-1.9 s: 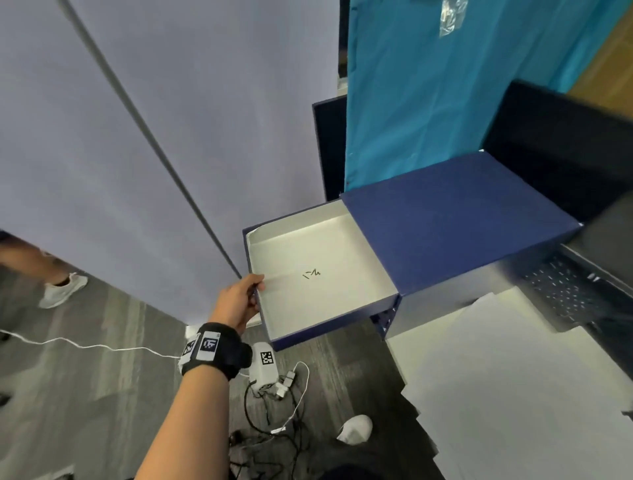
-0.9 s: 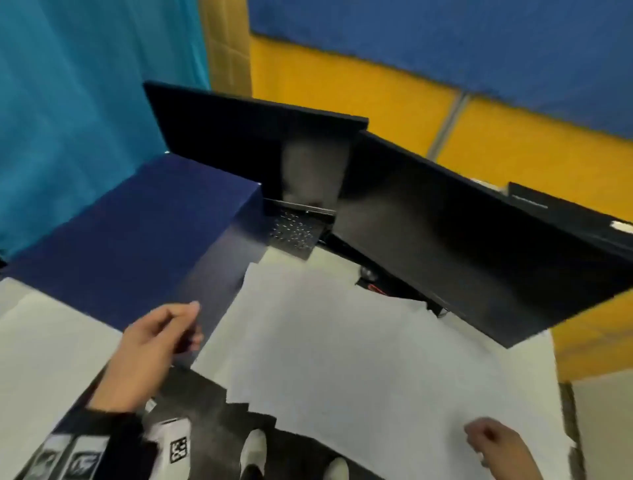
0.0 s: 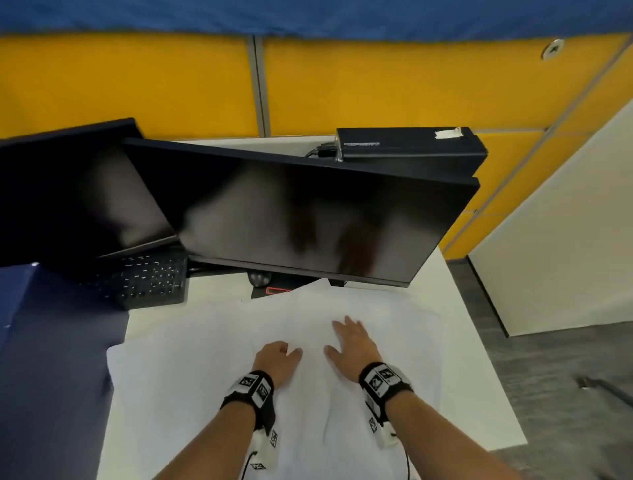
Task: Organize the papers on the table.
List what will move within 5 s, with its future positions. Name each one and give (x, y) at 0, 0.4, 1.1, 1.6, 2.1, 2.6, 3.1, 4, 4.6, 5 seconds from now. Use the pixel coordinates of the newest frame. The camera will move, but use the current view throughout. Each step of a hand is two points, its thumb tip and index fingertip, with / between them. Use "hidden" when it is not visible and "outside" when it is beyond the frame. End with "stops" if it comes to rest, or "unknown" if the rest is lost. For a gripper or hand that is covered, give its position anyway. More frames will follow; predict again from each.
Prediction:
stack of white paper sheets: (297, 381) (294, 376) (286, 387) (278, 385) (264, 386) (251, 391) (254, 392) (262, 393) (271, 397) (260, 395)
left hand: (300, 349)/(284, 361) (293, 362)/(283, 368) (297, 377)/(283, 396) (264, 359)/(262, 357) (268, 362)/(260, 355) (203, 361)/(181, 366) (255, 377)/(238, 394) (226, 334)/(194, 332) (257, 350)/(244, 365) (248, 357)/(238, 382)
right hand: (330, 345)/(340, 320) (394, 338)/(423, 340) (382, 357)/(398, 363) (375, 341)/(397, 331) (361, 354)/(376, 340) (338, 338)/(348, 343) (335, 357)/(348, 358) (352, 354)/(366, 348) (363, 354)/(376, 346) (351, 364)/(366, 365)

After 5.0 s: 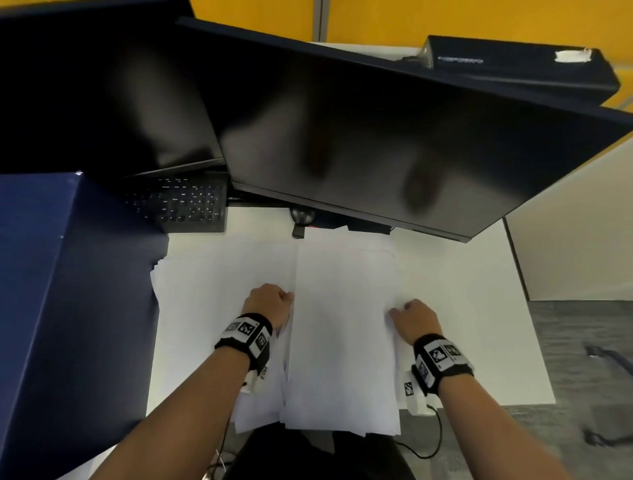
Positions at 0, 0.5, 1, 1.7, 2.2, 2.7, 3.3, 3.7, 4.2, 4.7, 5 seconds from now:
stack of white paper sheets: (302, 329) (289, 331) (297, 333) (297, 321) (287, 298) (319, 330) (314, 326) (312, 328) (319, 335) stops
left hand: (291, 292)/(282, 314) (267, 312)/(254, 307) (223, 300)/(183, 325) (199, 251)/(203, 251) (156, 249)/(162, 251) (283, 295)/(264, 288) (245, 297)/(223, 300) (233, 283)/(230, 287) (258, 272)/(256, 285) (253, 314)/(249, 333) (256, 324)/(262, 343)
right hand: (393, 311)/(405, 314) (396, 318)/(407, 327) (378, 312)/(398, 302) (380, 312)/(400, 298) (389, 313)/(402, 307) (400, 299)/(395, 318) (375, 313)/(383, 319) (392, 294)/(402, 298) (391, 277)/(398, 281) (385, 311)/(391, 306) (377, 331)/(369, 330)

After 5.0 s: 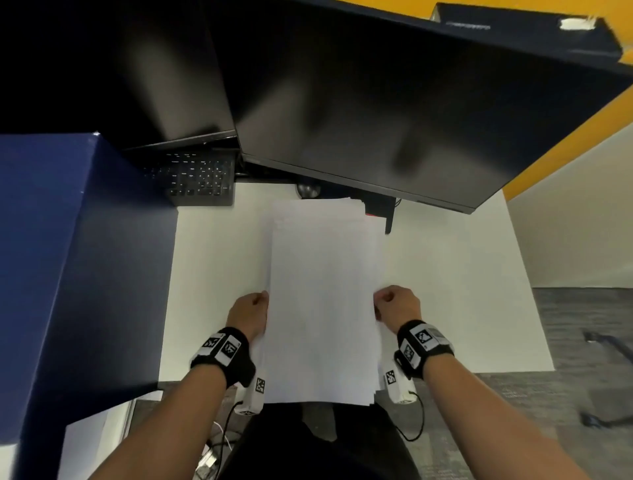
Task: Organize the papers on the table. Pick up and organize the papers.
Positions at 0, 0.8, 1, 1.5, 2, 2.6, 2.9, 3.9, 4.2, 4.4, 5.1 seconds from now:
stack of white paper sheets: (322, 302) (332, 299) (326, 301) (322, 257) (355, 161) (336, 193) (338, 224) (342, 216) (342, 222) (339, 214) (338, 199)
left hand: (264, 293)/(270, 311) (305, 257)/(272, 263) (312, 271)/(285, 271) (286, 254)/(281, 237) (292, 189)/(289, 154) (286, 192)/(269, 179) (293, 227)/(287, 199) (278, 149)/(275, 179) (276, 151)/(273, 149) (304, 200)/(284, 170) (296, 198)/(283, 185)
right hand: (382, 300)/(375, 300) (359, 267)/(377, 267) (346, 275)/(357, 269) (362, 262)/(363, 243) (394, 195)/(411, 170) (380, 211)/(386, 201) (381, 230)/(390, 208) (405, 156)/(410, 165) (415, 153)/(414, 164) (391, 202)/(405, 171) (376, 208)/(383, 194)

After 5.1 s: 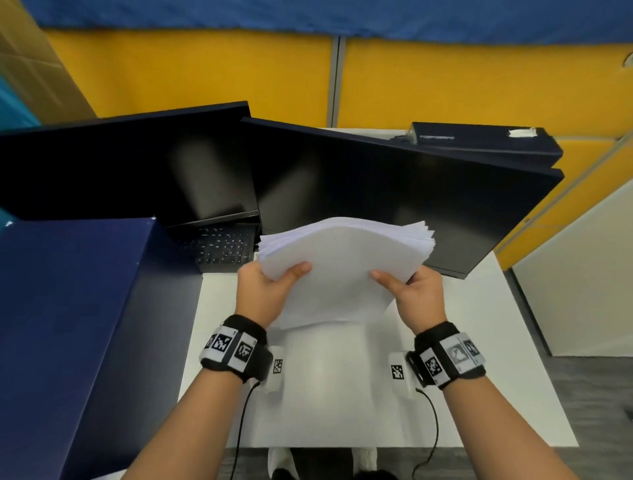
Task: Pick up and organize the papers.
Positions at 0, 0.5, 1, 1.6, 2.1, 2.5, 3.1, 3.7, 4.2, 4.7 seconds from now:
stack of white paper sheets: (341, 269) (343, 284) (351, 285) (332, 292) (324, 281) (340, 285) (341, 290) (344, 304) (345, 301) (345, 283)
left hand: (307, 269)/(296, 258) (306, 281)/(300, 279) (308, 232)/(301, 228) (340, 261)/(333, 247) (259, 262)/(248, 257) (276, 292)/(270, 304) (284, 303)/(276, 301) (298, 315)/(284, 304) (279, 280)/(278, 285) (288, 289)/(282, 284)
right hand: (374, 276)/(379, 264) (374, 281)/(382, 270) (396, 231)/(405, 231) (355, 251)/(356, 249) (388, 294)/(385, 272) (397, 293)/(404, 282) (398, 300)/(406, 291) (389, 314)/(399, 303) (420, 275)/(412, 290) (402, 294)/(409, 289)

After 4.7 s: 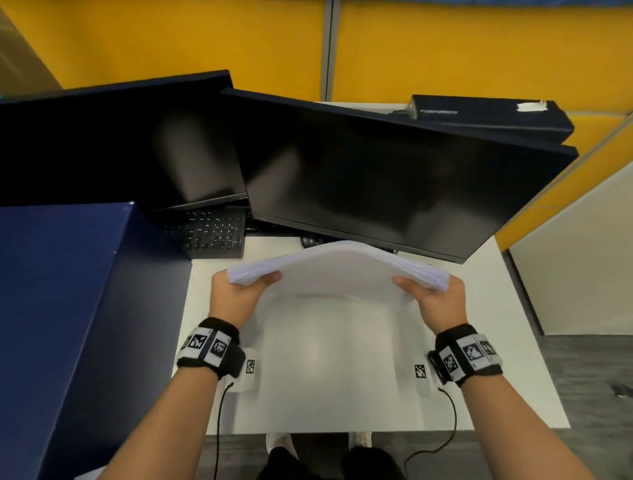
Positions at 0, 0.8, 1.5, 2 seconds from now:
stack of white paper sheets: (338, 270) (339, 289) (329, 281) (337, 277)
left hand: (278, 277)/(272, 272) (283, 295)/(277, 288) (317, 241)/(310, 237) (291, 263)/(294, 265)
right hand: (398, 280)/(406, 275) (395, 297)/(399, 289) (359, 279)/(358, 282) (369, 278)/(366, 274)

